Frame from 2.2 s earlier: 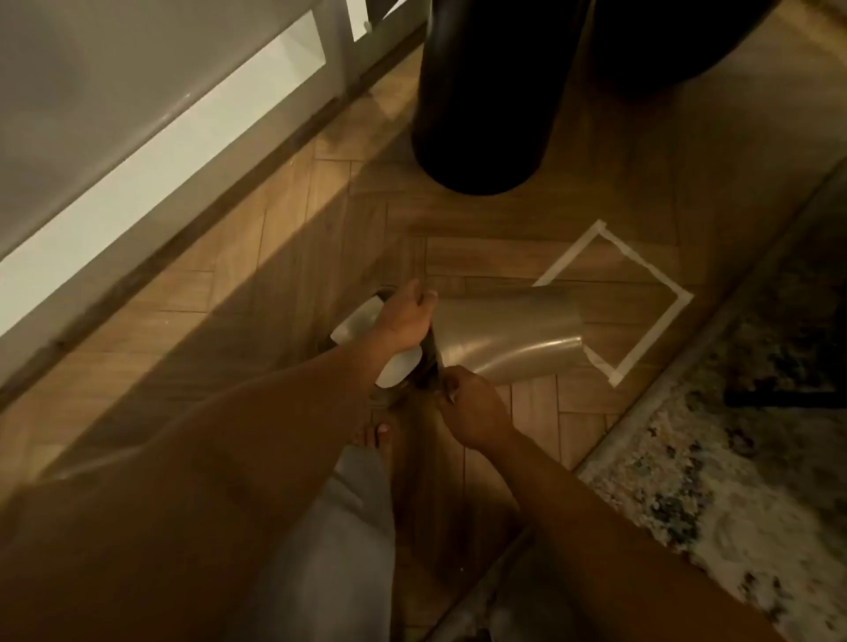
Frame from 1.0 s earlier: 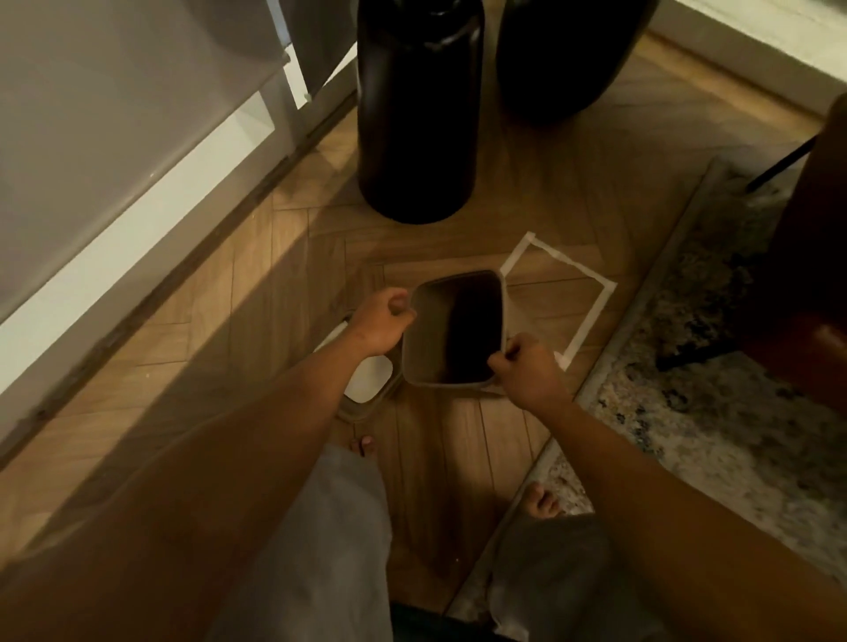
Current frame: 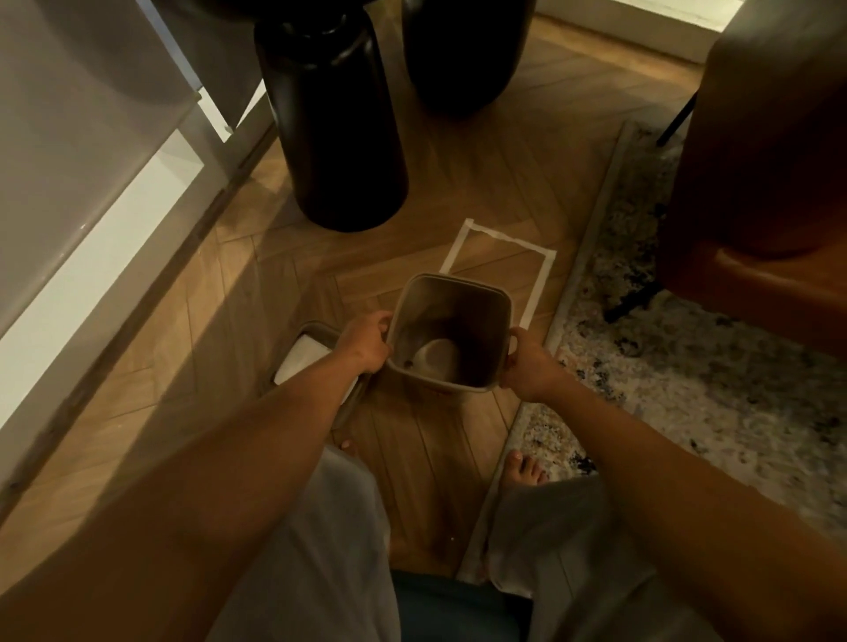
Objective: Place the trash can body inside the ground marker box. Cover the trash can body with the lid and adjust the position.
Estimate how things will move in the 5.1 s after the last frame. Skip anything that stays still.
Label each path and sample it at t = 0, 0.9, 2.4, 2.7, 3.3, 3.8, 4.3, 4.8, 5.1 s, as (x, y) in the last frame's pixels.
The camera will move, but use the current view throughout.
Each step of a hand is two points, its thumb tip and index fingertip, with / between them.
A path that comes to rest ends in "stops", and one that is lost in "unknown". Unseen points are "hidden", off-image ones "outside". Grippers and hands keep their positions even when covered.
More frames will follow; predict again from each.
beige trash can body: (450, 334) (471, 350) (463, 351) stops
trash can lid with white swing flap: (312, 368) (312, 368) (312, 368) (312, 368) (303, 370) (312, 371) (292, 374) (268, 356) (331, 306)
left hand: (395, 349)/(396, 316) (430, 389)/(428, 319) (403, 347)/(384, 321) (355, 351)/(341, 342) (269, 381)/(265, 379) (269, 387)/(270, 393) (273, 359)/(273, 367) (226, 328)/(228, 338) (270, 299)/(267, 308)
right hand: (498, 378)/(505, 334) (487, 410)/(523, 335) (450, 370)/(468, 332) (392, 357)/(397, 328) (313, 369)/(317, 355) (320, 392)/(324, 382) (295, 394)/(304, 371) (299, 372)/(298, 380) (361, 301)/(350, 310)

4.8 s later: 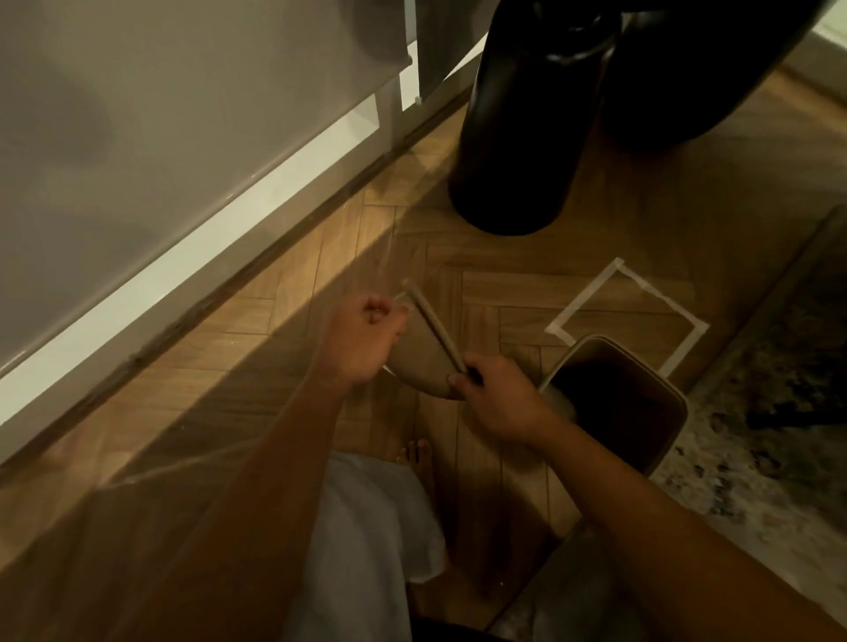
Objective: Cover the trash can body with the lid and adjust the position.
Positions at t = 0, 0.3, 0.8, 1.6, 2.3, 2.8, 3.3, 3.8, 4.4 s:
trash can lid with white swing flap: (423, 344) (511, 319) (611, 322) (645, 389) (633, 404) (628, 406) (623, 409) (622, 405) (619, 401)
left hand: (405, 306)/(399, 315) (462, 293)/(444, 297) (578, 276)/(541, 293) (610, 364)/(593, 334) (590, 383)/(586, 344) (584, 387)/(580, 346) (579, 393)/(576, 350) (577, 391)/(574, 348) (574, 386)/(571, 344)
right hand: (453, 373)/(448, 380) (555, 328)/(538, 333) (680, 337)/(666, 331) (704, 438)/(694, 457) (673, 473)/(673, 472) (648, 469)/(663, 461) (639, 472)/(654, 463) (637, 469)/(651, 464) (633, 469)/(643, 460)

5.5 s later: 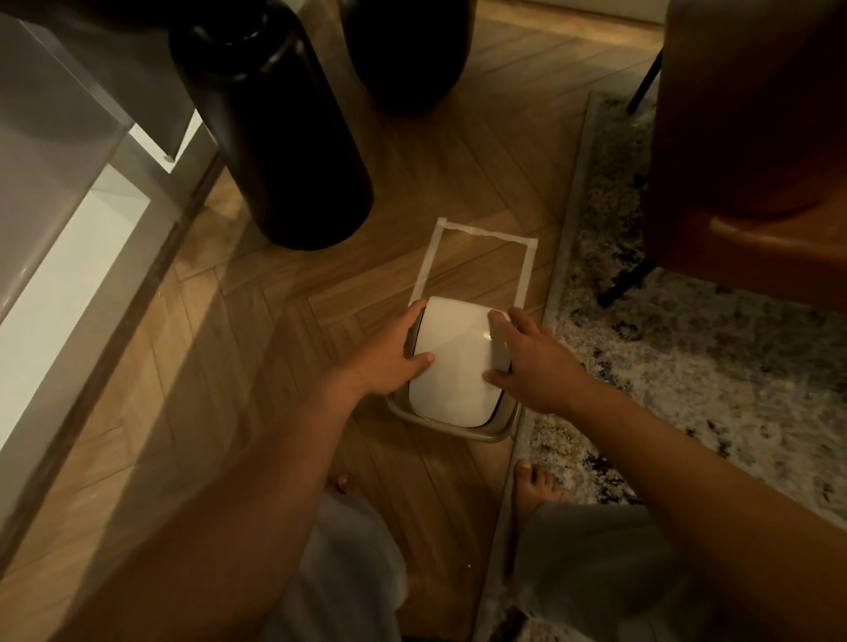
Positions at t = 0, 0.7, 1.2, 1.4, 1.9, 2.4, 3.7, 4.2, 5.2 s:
beige trash can body: (450, 434) (450, 434) (454, 437) (456, 441) (456, 448) (459, 419) (489, 279) (498, 243) (496, 254)
trash can lid with white swing flap: (455, 364) (456, 364) (462, 363) (461, 364) (462, 367) (466, 345) (495, 217) (501, 181) (501, 193)
left hand: (435, 355)/(426, 295) (435, 341)/(436, 295) (442, 359)/(418, 299) (438, 370)/(405, 317) (437, 413)/(400, 356) (429, 398)/(409, 331) (463, 266)/(445, 226) (469, 226)/(453, 189) (466, 238)/(451, 197)
right hand: (484, 374)/(495, 308) (481, 386)/(498, 308) (490, 394)/(520, 322) (487, 402)/(526, 327) (471, 442)/(519, 372) (475, 422)/(517, 355) (510, 279)/(541, 228) (514, 238)/(544, 195) (512, 253)/(542, 209)

